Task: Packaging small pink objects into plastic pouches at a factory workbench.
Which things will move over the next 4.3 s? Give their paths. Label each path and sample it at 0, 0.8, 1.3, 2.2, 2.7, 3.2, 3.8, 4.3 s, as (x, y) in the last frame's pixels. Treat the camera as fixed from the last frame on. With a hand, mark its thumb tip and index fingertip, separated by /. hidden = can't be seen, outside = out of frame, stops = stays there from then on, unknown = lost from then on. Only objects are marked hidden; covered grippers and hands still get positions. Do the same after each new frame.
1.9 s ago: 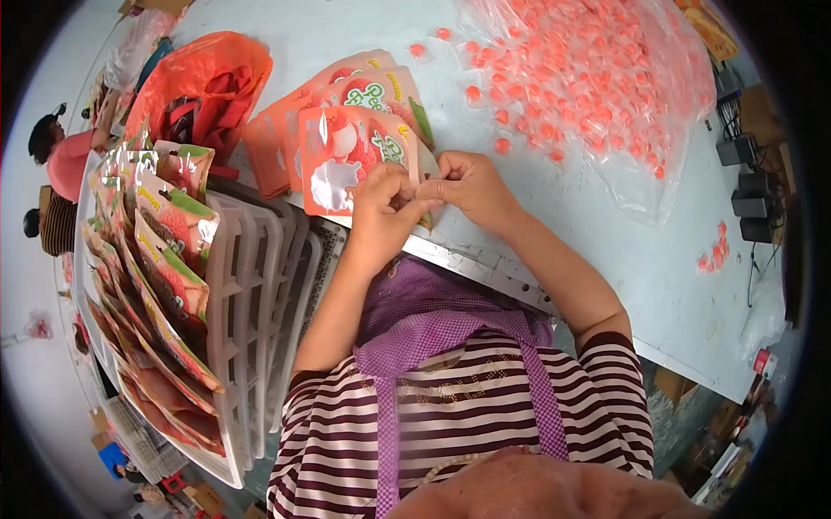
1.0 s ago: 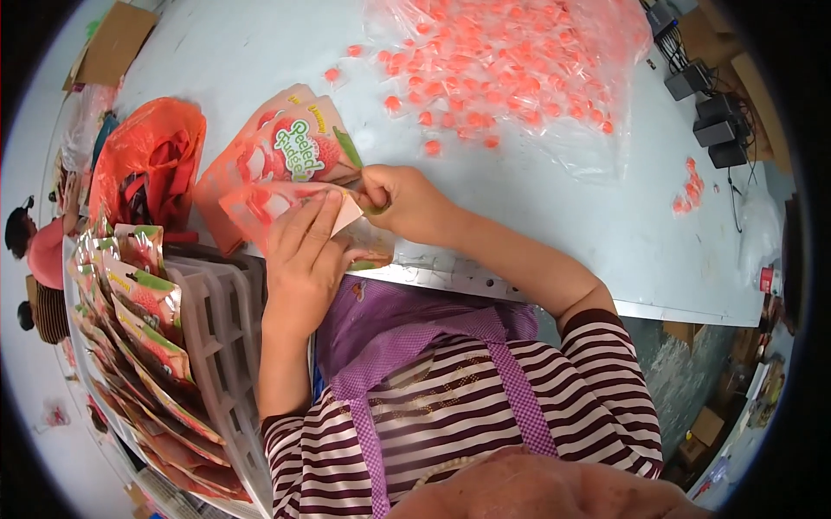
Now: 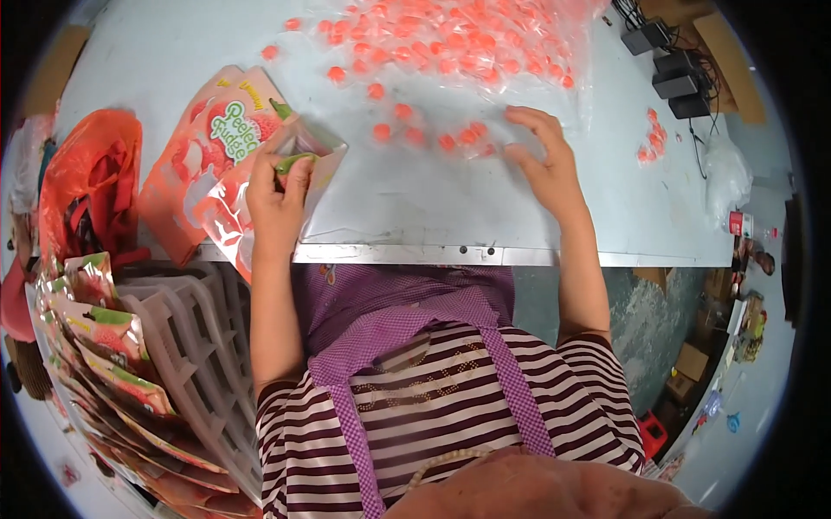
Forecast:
handful of wrapped pink candies: (396, 122) (396, 122) (387, 125) (390, 151) stops
right hand: (500, 156)/(499, 121) (458, 172)/(452, 139) (391, 136)/(382, 94) (416, 122)/(413, 96) (424, 80)/(414, 55) (436, 129)/(411, 113) (500, 112)/(504, 94) (526, 112)/(529, 97)

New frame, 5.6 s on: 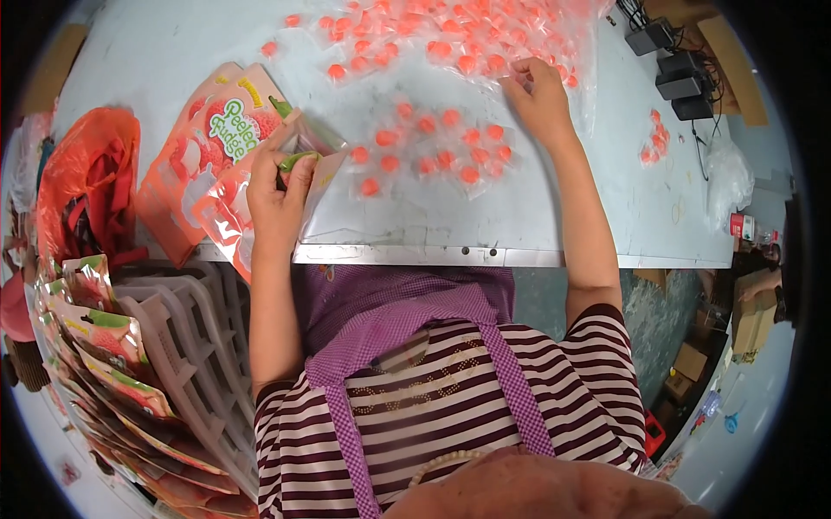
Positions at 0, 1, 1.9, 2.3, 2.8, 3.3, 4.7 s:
pink lychee candy pouch: (261, 191) (262, 190) (262, 186) (267, 168) (286, 187) (283, 206) (302, 200)
handful of wrapped pink candies: (475, 149) (475, 149) (471, 155) (474, 160) (447, 135) (361, 156) hidden
handful of wrapped pink candies: (388, 145) (388, 145) (388, 145) (388, 145) (388, 145) hidden (387, 170)
left hand: (306, 157)/(292, 168) (306, 157)/(292, 168) (307, 157)/(297, 161) (298, 184)/(287, 180) (359, 211)/(349, 197) (363, 194)/(349, 185) (302, 233)/(287, 244)
right hand: (505, 79)/(516, 71) (507, 126)/(502, 113) (454, 194)/(448, 119) (458, 182)/(464, 152) (456, 108)/(440, 105) (371, 150)/(359, 149) (365, 186)/(380, 170)

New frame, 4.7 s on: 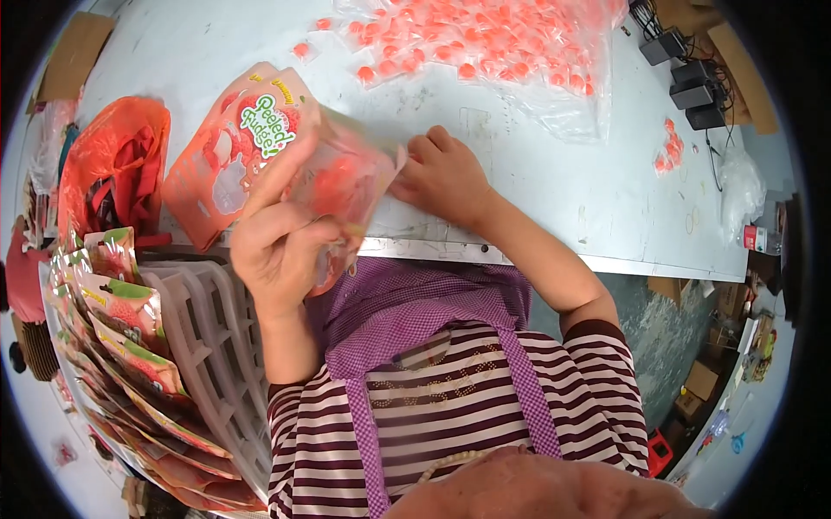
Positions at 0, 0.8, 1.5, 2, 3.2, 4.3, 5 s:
pink lychee candy pouch: (331, 188) (357, 187) (353, 190) (349, 176) (390, 239) (382, 170) (382, 188)
handful of wrapped pink candies: (410, 173) (435, 131) (398, 143) hidden hidden hidden hidden
left hand: (330, 219)/(314, 229) (406, 185)/(400, 180) (399, 171)/(386, 167) (355, 186)/(340, 182) (396, 260)/(385, 253) (331, 213)/(328, 189) (323, 195)/(316, 184)
right hand: (388, 187)/(404, 172) (464, 94)/(438, 105) (420, 173)/(393, 165) (440, 176)/(426, 157) (452, 276)/(428, 257) (460, 144)/(471, 142) (474, 150)/(481, 150)

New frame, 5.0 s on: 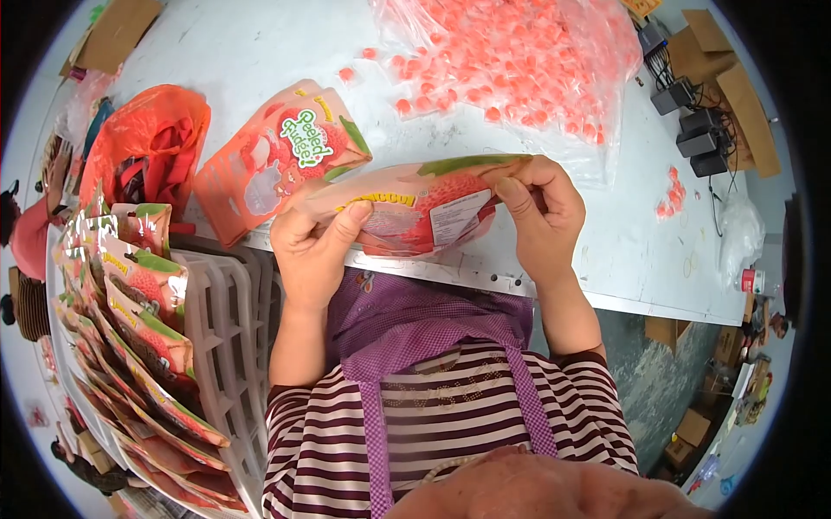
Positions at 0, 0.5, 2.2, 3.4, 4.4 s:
pink lychee candy pouch: (415, 208) (410, 232) (438, 301) (100, 469) hidden
pink lychee candy pouch: (282, 156) (282, 156) (282, 156) (282, 156) (303, 157)
left hand: (361, 207)/(356, 197) (368, 230)/(358, 217) (431, 317)/(426, 297) (118, 477)/(106, 475) (345, 286)/(318, 237)
right hand: (497, 184)/(503, 184) (484, 203)/(482, 196) (485, 281)/(478, 279) (441, 130)/(426, 128) (360, 193)/(339, 178)

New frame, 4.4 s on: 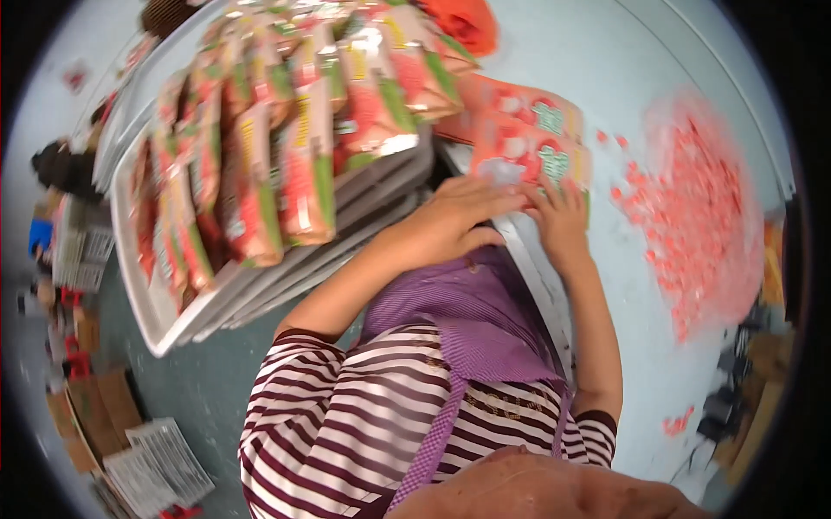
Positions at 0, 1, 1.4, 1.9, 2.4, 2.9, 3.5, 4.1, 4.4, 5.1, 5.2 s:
pink lychee candy pouch: (530, 149) (532, 203) (527, 188) (555, 192) (556, 210) (531, 195) (523, 197) (514, 192) stops
handful of wrapped pink candies: hidden hidden hidden hidden hidden hidden (621, 274) (615, 297) (614, 299) (605, 305) (603, 306)
left hand: (498, 249)/(518, 202) (546, 272)/(550, 232) (543, 256)/(542, 238) (530, 235)/(526, 231) (536, 272)/(559, 264) (551, 232)/(552, 219) (545, 202)/(539, 193) (537, 196)/(531, 189) stops
right hand: (533, 209)/(531, 186) (565, 236)/(568, 253) (548, 235)/(553, 251) (556, 248)/(562, 247) (561, 276)/(564, 257) (636, 233)/(651, 222) (627, 287)/(628, 278) (604, 343)/(622, 334) (582, 326)/(611, 317) (607, 318)/(631, 307) (601, 324)/(624, 312)

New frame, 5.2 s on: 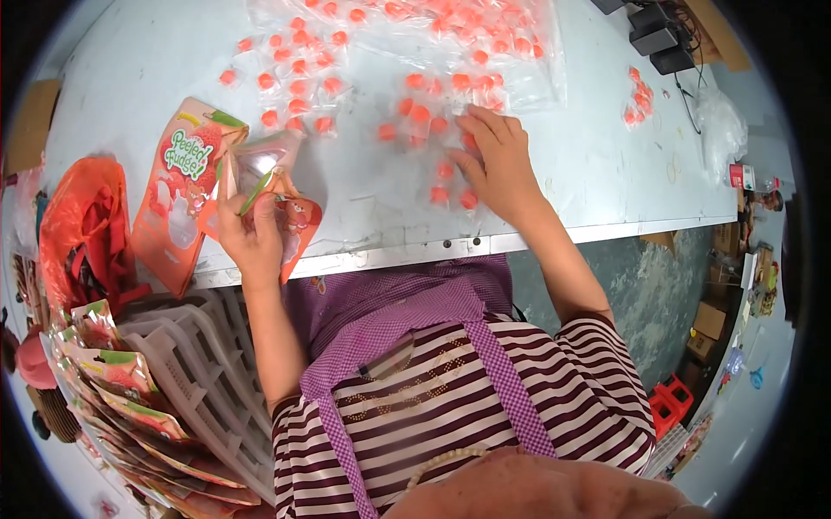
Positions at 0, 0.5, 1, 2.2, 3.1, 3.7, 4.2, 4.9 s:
handful of wrapped pink candies: (439, 143) (443, 152) (443, 152) (443, 152) (436, 151) (436, 154) (454, 167) (458, 170)
right hand: (458, 157)/(460, 120) (491, 121)/(496, 86) (466, 109)/(464, 76) (461, 92)/(463, 73) (428, 172)/(414, 143) (428, 171)/(417, 141) (451, 119)/(419, 95) (436, 203)/(422, 141)

